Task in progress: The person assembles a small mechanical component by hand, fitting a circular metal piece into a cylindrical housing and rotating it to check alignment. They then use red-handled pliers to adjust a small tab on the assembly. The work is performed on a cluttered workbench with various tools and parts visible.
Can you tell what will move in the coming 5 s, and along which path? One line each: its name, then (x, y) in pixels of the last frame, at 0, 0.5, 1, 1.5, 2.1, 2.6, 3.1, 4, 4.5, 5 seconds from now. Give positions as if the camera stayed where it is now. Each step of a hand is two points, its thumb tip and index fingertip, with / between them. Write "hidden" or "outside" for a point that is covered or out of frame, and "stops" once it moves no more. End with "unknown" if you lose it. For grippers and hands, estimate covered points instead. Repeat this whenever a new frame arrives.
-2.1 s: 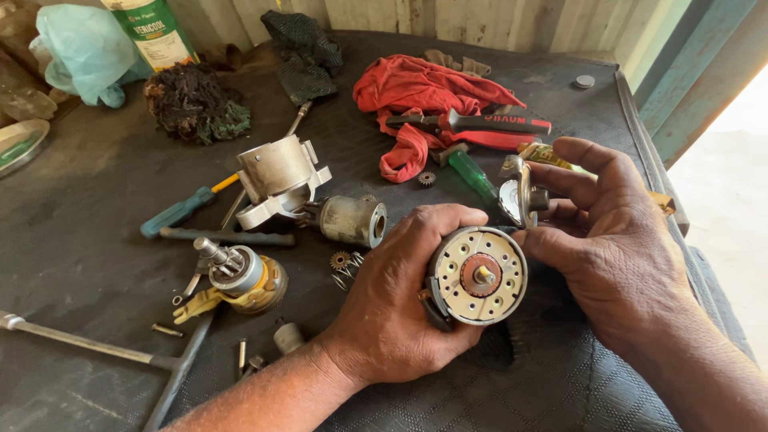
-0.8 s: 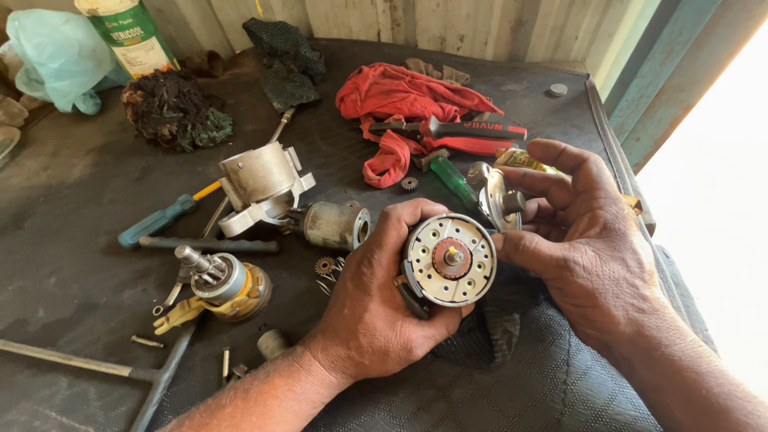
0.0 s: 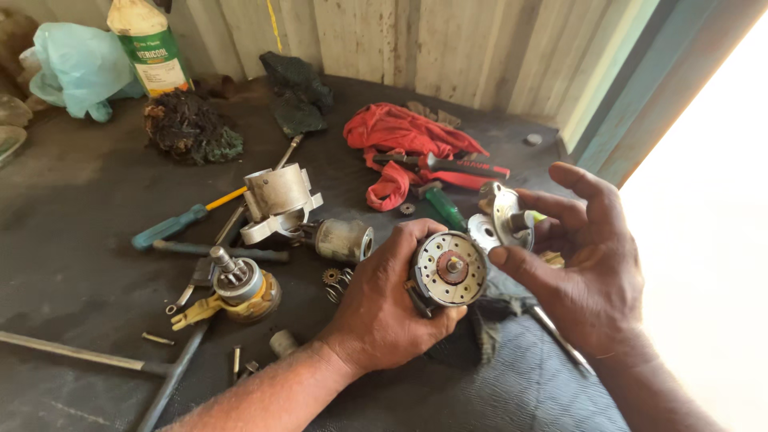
cylindrical metal motor housing: (449, 270) (441, 271) (447, 271) (458, 268) (460, 267) stops
round metal end cap with bolt lugs: (509, 220) (478, 256) (486, 249) (508, 251) (506, 252) (507, 251) (510, 255) stops
left hand: (462, 306)/(443, 235) (463, 306)/(440, 228) (466, 307)/(440, 225) (477, 308)/(452, 210) (483, 311)/(456, 205) (483, 315)/(459, 208) (485, 316)/(461, 210) (485, 312)/(459, 207) stops
right hand: (493, 257)/(551, 172) (461, 294)/(524, 192) (468, 292)/(536, 198) (510, 283)/(545, 200) (491, 290)/(544, 205) (493, 289)/(546, 208) (504, 301)/(544, 204) (528, 269)/(528, 243) (530, 263)/(529, 244) (522, 263)/(526, 244)

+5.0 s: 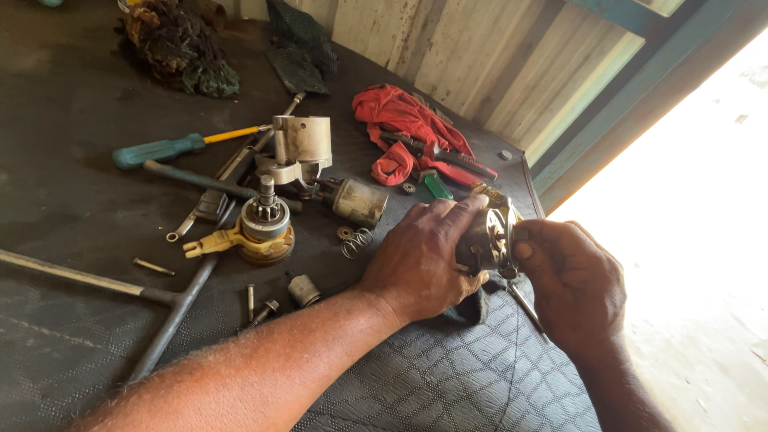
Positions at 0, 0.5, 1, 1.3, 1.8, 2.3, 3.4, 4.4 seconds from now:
cylindrical metal motor housing: (478, 242) (478, 244) (480, 243) (484, 242) (485, 243) (481, 239) (473, 234) (435, 223)
round metal end cap with bolt lugs: (511, 241) (511, 241) (514, 240) (520, 237) (519, 240) (512, 237) (496, 230) (444, 180)
left hand: (485, 278)/(479, 191) (484, 280)/(480, 196) (486, 281)/(482, 191) (489, 285)/(486, 190) (489, 285)/(484, 190) (490, 283)/(477, 187) (492, 279)/(473, 195) (446, 225)/(436, 164)
right hand: (520, 247)/(523, 232) (520, 247)/(524, 234) (530, 241)/(523, 232) (537, 237)/(521, 231) (536, 240)/(526, 231) (529, 238)/(530, 226) (512, 230)/(510, 223) (428, 276)/(464, 175)

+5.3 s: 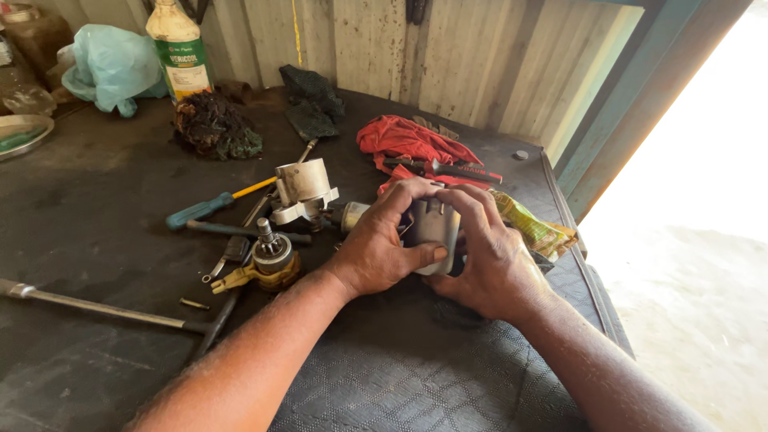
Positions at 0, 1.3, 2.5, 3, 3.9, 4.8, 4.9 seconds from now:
round metal end cap with bolt lugs: (434, 196) (430, 194) (421, 199) (464, 217) (454, 204) stops
left hand: (445, 256)/(439, 187) (430, 260)/(419, 197) (418, 209)/(412, 201) (464, 264)/(432, 175) (462, 257)/(433, 207) (425, 213)/(435, 209) (423, 212)/(437, 213)
right hand: (429, 279)/(446, 189) (422, 284)/(460, 173) (413, 268)/(455, 206) (446, 271)/(453, 201) (474, 261)/(459, 203) (477, 235)/(459, 203) (475, 235)/(458, 204)

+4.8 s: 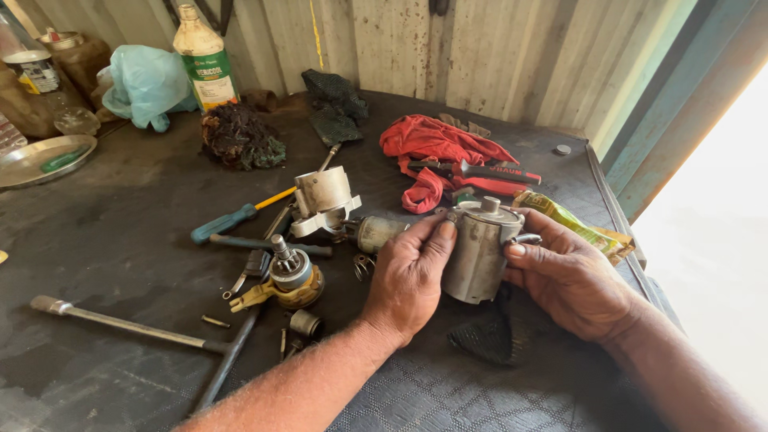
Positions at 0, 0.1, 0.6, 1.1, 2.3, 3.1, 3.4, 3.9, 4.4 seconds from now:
cylindrical metal motor housing: (476, 258) (476, 259) (442, 265) (454, 261) (463, 306) (467, 321) (467, 315) (458, 317) (459, 305)
round metal end cap with bolt lugs: (488, 214) (487, 213) (439, 220) (458, 216) (468, 298) (474, 317) (473, 308) (467, 312) (467, 294)
left hand: (452, 223)/(464, 218) (450, 222)/(466, 222) (400, 207)/(428, 211) (421, 206)/(461, 214) (479, 384)/(503, 241) (476, 383)/(515, 252) (473, 376)/(515, 242) (464, 391)/(506, 256) (468, 393)/(508, 238)
right hand: (513, 246)/(491, 209) (510, 246)/(491, 210) (463, 286)/(469, 215) (445, 289)/(469, 217) (456, 351)/(445, 263) (456, 363)/(435, 298) (454, 360)/(436, 293) (453, 363)/(434, 293) (452, 353)/(439, 282)

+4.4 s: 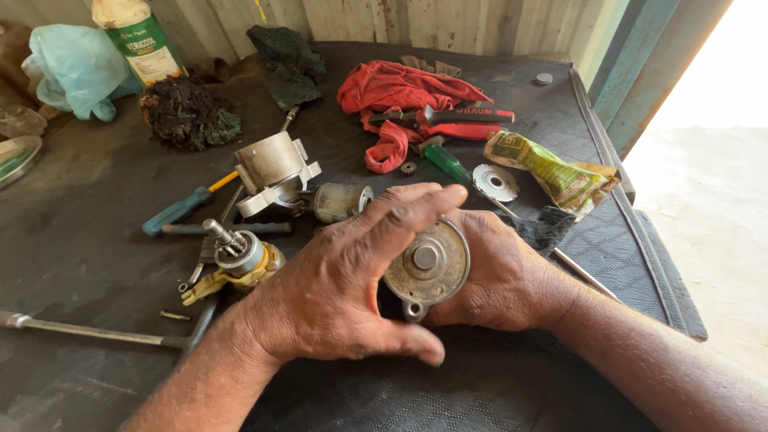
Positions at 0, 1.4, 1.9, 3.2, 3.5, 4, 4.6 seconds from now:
cylindrical metal motor housing: (424, 269) (429, 285) (426, 286) (428, 292) (432, 286) (423, 263) (410, 268)
round metal end cap with bolt lugs: (425, 258) (431, 279) (427, 281) (424, 286) (422, 272) (386, 238) (397, 263)
left hand: (430, 365)/(454, 191) (422, 364)/(463, 183) (425, 339)/(453, 214) (424, 342)/(441, 244) (500, 354)/(478, 180) (462, 341)/(388, 194) (437, 348)/(397, 174)
right hand: (418, 321)/(402, 247) (424, 329)/(404, 259) (417, 327)/(399, 259) (406, 327)/(394, 258) (408, 329)/(398, 259) (394, 315)/(382, 227) (392, 313)/(389, 223)

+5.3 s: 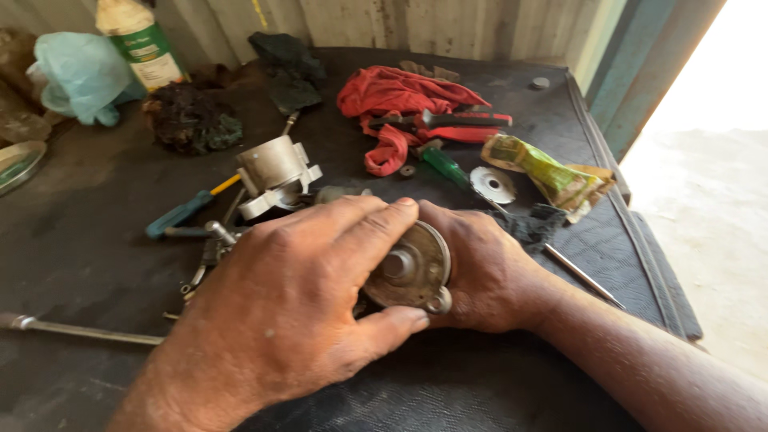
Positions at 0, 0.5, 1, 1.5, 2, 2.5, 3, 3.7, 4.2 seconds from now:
cylindrical metal motor housing: (408, 271) (412, 268) (409, 261) (422, 263) (422, 263) (425, 263) (425, 251) (436, 243) (430, 241)
round metal end cap with bolt lugs: (402, 264) (403, 259) (404, 246) (421, 239) (417, 247) (422, 248) (423, 232) (431, 219) (424, 220)
left hand: (419, 319)/(403, 201) (427, 321)/(401, 211) (431, 310)/(400, 195) (429, 310)/(452, 199) (425, 311)/(456, 231) (441, 316)/(467, 231) (445, 260)/(458, 199) (428, 214)/(449, 177) (421, 220)/(436, 179)
right hand: (396, 317)/(389, 224) (398, 322)/(394, 230) (402, 315)/(400, 228) (416, 309)/(400, 235) (421, 315)/(400, 248) (425, 306)/(401, 239) (405, 295)/(400, 226) (396, 280)/(396, 223) (391, 276)/(397, 223)

